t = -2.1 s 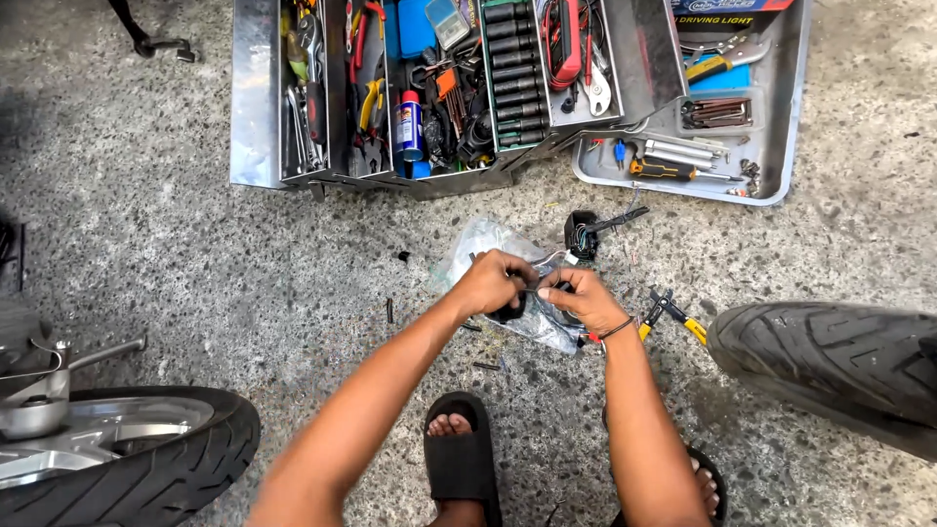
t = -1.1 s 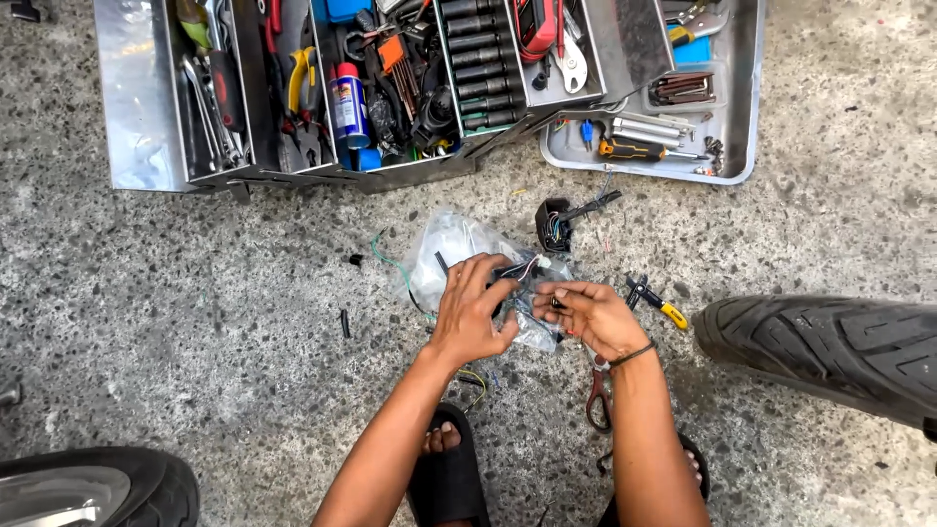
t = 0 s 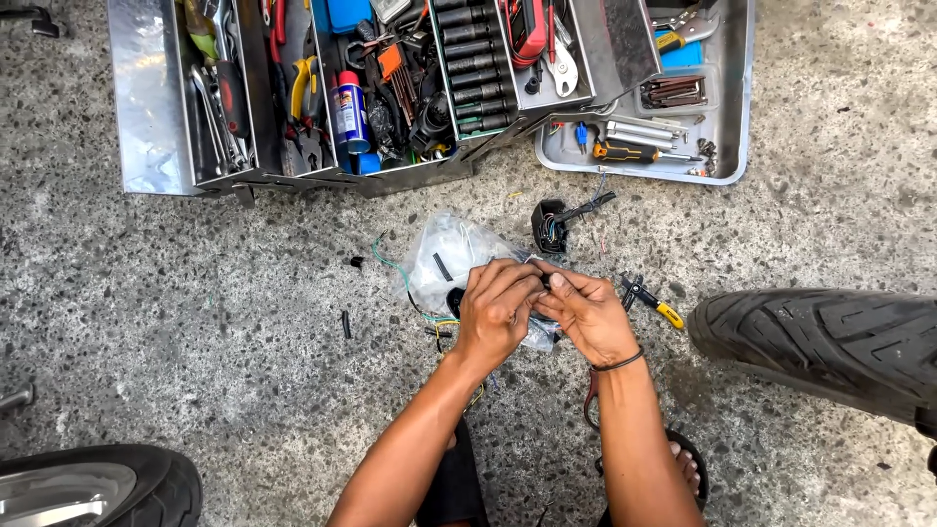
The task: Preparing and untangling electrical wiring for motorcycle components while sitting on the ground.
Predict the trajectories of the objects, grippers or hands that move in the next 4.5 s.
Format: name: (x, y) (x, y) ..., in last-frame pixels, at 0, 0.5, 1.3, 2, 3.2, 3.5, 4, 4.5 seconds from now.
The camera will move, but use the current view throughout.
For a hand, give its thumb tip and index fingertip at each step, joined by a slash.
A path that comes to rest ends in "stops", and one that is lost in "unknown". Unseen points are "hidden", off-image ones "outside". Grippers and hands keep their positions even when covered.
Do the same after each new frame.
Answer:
small black cylindrical connector: (543, 281) (550, 279) (552, 277) (554, 277) (561, 273) (556, 272) (564, 273) (559, 267)
left hand: (538, 290)/(538, 290) (551, 288)/(549, 280) (553, 281)/(552, 281) (556, 281)/(554, 279) (558, 280)/(560, 274) (550, 278)/(554, 275) (558, 289)/(560, 273) (554, 275)/(560, 273)
right hand: (553, 280)/(539, 265) (561, 278)/(551, 260) (563, 277)/(551, 262) (562, 275)/(552, 261) (571, 265)/(558, 255) (567, 273)/(558, 259) (574, 265)/(562, 252) (568, 265)/(563, 249)

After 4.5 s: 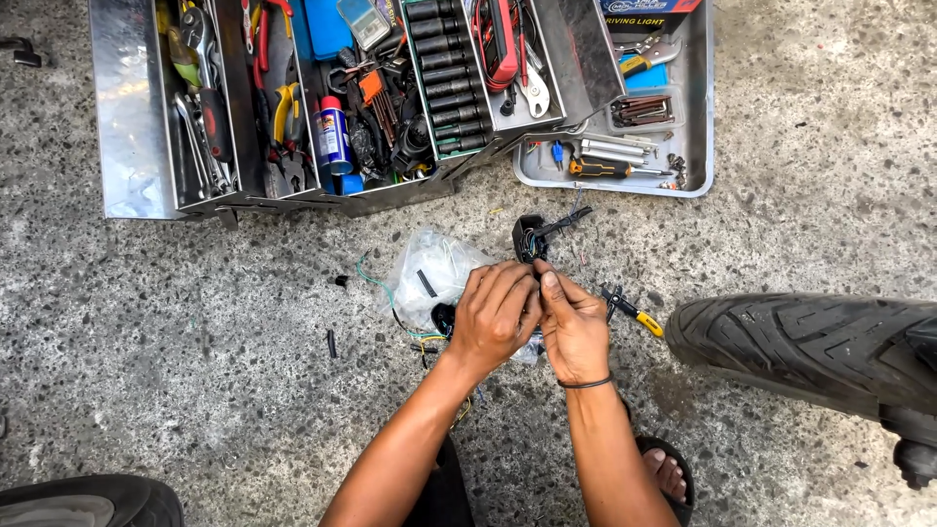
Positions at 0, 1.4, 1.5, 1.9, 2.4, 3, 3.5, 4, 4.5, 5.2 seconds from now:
small black cylindrical connector: (537, 280) (486, 257) (482, 288) (486, 301) (491, 314) stops
left hand: (532, 288)/(537, 285) (482, 262)/(481, 263) (476, 295)/(476, 291) (477, 338)/(487, 339) (485, 327)/(489, 326) (487, 327)/(492, 326) (491, 326)/(492, 325) (489, 321)/(485, 323) (491, 323)/(486, 306) (496, 334)/(494, 318)
right hand: (547, 278)/(542, 262) (529, 272)/(530, 258) (511, 309)/(505, 298) (502, 314)/(503, 315) (501, 319)/(503, 317) (504, 324)/(508, 321) (508, 323)/(510, 320) (501, 321)/(499, 318) (503, 322)/(506, 320) (510, 320)/(511, 319)

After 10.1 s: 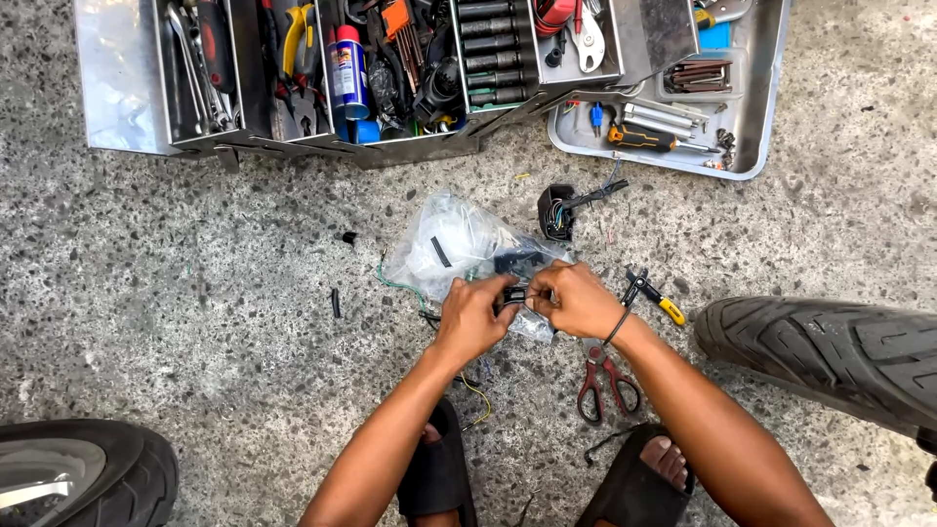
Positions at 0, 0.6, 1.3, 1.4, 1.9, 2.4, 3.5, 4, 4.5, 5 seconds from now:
left hand: (515, 312)/(521, 284) (519, 307)/(521, 294) (517, 302)/(515, 303) (516, 301)/(514, 300) (516, 306)/(515, 297) (517, 308)/(513, 307) (519, 308)/(518, 309) (519, 302)/(520, 289) (526, 317)/(522, 299) (512, 309)/(513, 297)
right hand: (534, 304)/(539, 304) (530, 301)/(537, 303) (518, 279)/(528, 302) (519, 278)/(522, 298) (529, 316)/(526, 296) (520, 285)/(525, 300) (521, 288)/(527, 301) (532, 303)/(530, 292) stops

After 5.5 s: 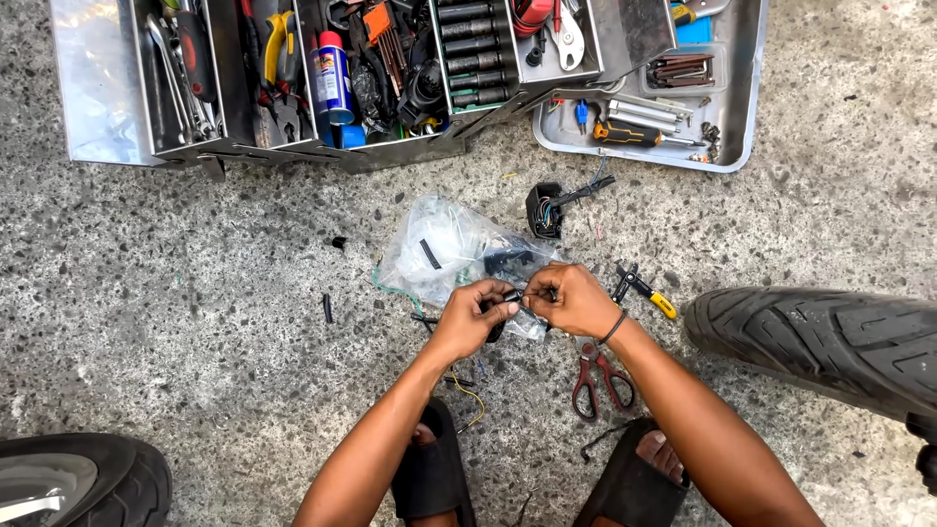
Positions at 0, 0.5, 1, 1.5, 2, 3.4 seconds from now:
left hand: (517, 309)/(516, 297) (518, 321)/(515, 308) (513, 314)/(512, 299) (519, 331)/(512, 311) (498, 319)/(508, 303) (506, 312)/(510, 303)

